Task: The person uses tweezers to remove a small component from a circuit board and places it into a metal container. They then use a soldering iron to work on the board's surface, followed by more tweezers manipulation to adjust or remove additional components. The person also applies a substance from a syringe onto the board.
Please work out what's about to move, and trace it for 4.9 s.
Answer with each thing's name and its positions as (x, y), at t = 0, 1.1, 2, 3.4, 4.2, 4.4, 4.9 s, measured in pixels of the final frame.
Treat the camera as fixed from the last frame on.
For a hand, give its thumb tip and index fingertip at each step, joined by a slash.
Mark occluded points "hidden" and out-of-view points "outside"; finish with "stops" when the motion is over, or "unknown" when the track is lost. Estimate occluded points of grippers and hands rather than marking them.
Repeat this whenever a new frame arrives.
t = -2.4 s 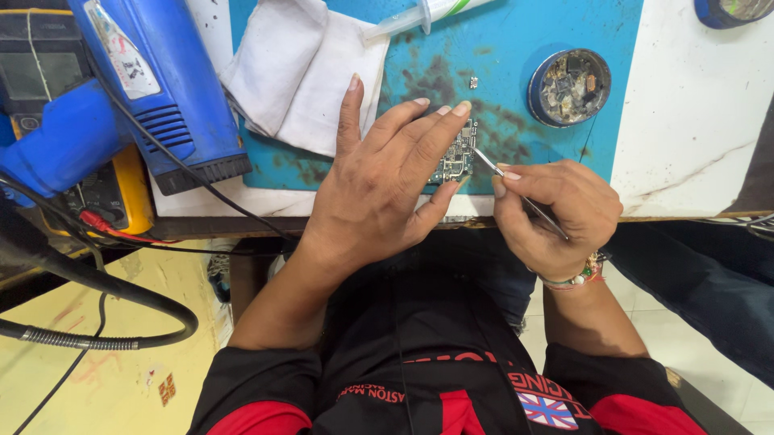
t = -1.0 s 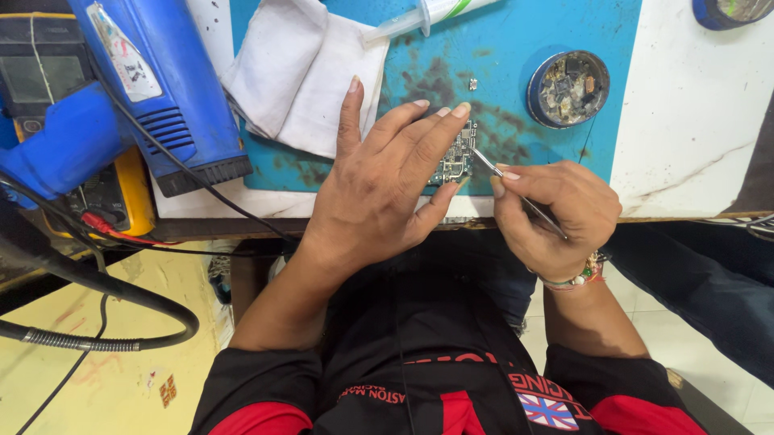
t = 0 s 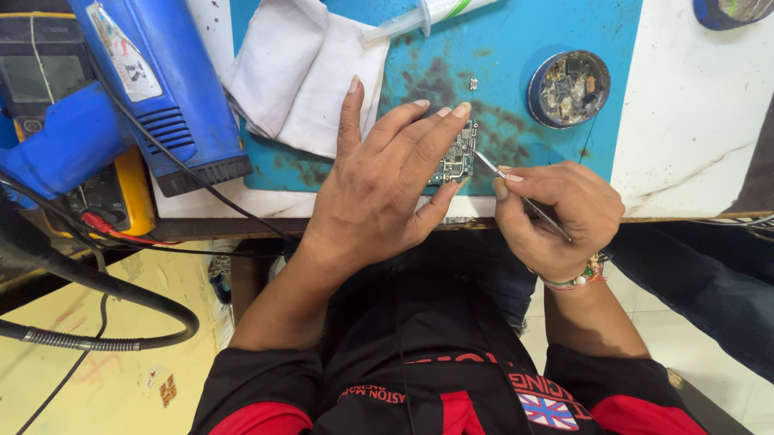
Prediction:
curved metal tweezers: (524, 197) (520, 204) (512, 203) (504, 192) (514, 187) (517, 191) (500, 194)
left hand: (456, 183)/(460, 103) (458, 184)/(462, 103) (465, 189)/(457, 104) (460, 186)/(448, 143) (457, 194)/(447, 103) (459, 194)/(459, 98) (464, 191)/(454, 103)
right hand: (505, 177)/(512, 179) (502, 187)/(507, 186) (495, 188)/(504, 184) (491, 186)/(495, 177) (501, 177)/(509, 172) (503, 175)/(511, 170) (488, 184)/(501, 178)

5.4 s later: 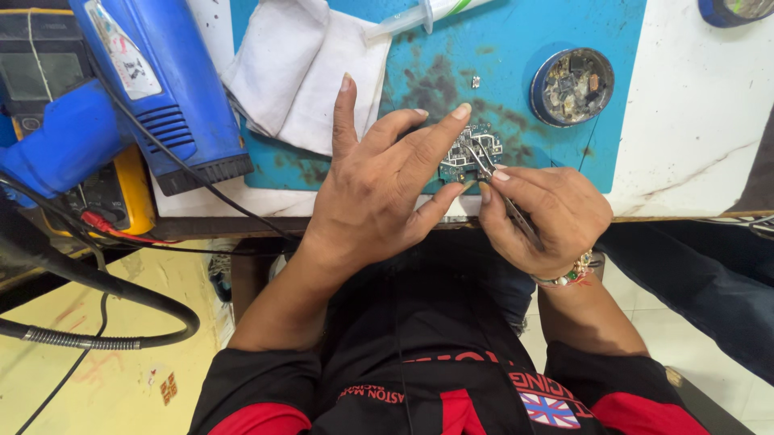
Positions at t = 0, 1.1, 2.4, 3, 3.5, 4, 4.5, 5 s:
curved metal tweezers: (501, 191) (517, 197) (491, 197) stops
left hand: (464, 186)/(457, 108) (450, 201)/(460, 104) (456, 183)/(465, 99) (455, 182)/(462, 99) (462, 182)/(463, 102) stops
right hand: (488, 180)/(502, 174) (508, 183)/(519, 185) (481, 190)/(490, 184) (479, 191)/(489, 186) (480, 191)/(487, 190) stops

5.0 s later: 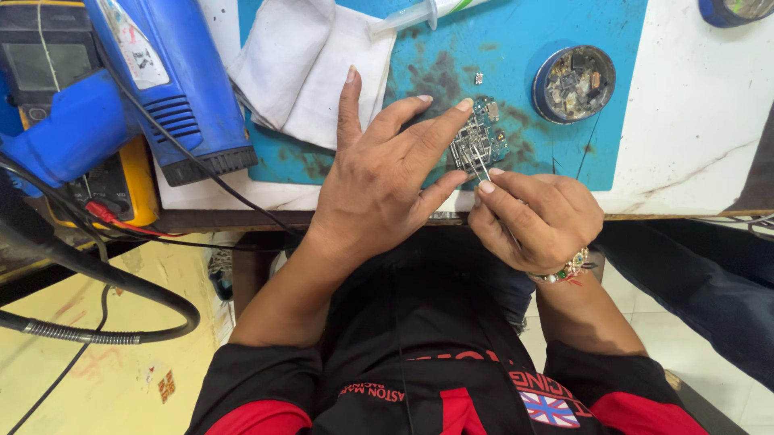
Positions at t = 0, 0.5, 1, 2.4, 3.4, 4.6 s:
curved metal tweezers: (491, 193) (494, 193) (495, 192) (495, 195) (512, 197) (563, 191)
small green circuit board: (478, 135) (478, 135) (477, 134) (477, 136) (475, 134) (493, 142)
left hand: (465, 176)/(466, 98) (466, 173)/(464, 95) (467, 176)/(466, 95) (465, 174)/(465, 98) (465, 175)/(464, 103) (507, 177)/(498, 87)
right hand: (482, 188)/(487, 187) (484, 187)/(488, 188) (484, 187)/(490, 188) (486, 187)/(490, 188) (504, 185)/(513, 185) (561, 188)/(582, 175)

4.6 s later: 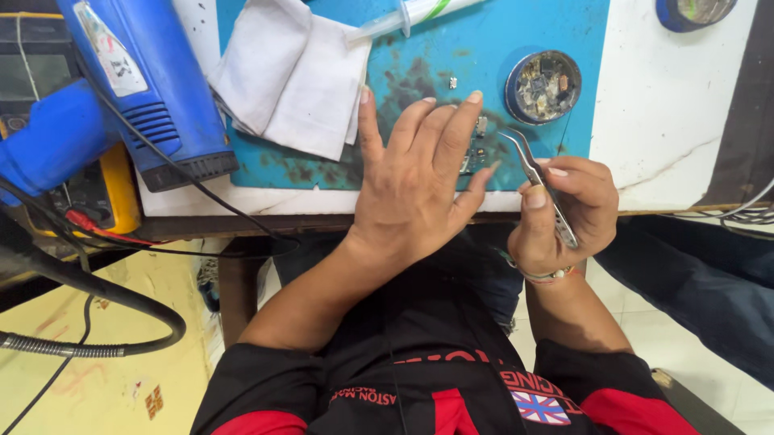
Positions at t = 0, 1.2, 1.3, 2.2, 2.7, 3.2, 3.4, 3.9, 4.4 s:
curved metal tweezers: (543, 191) (495, 190) (495, 191) (492, 193) (494, 193) (489, 188) (490, 188) (505, 186) (500, 188)
small green circuit board: (473, 145) (456, 154) stops
left hand: (488, 179)/(473, 93) (452, 183)/(451, 113) (452, 183)/(448, 112) stops
right hand: (541, 189)/(560, 175) (484, 180)/(491, 180) (483, 178)/(490, 180) (481, 179)/(485, 181) (482, 179)/(488, 181) (480, 179)/(484, 180) (479, 177)/(484, 179) (494, 172)/(502, 174) (489, 172)/(496, 174)

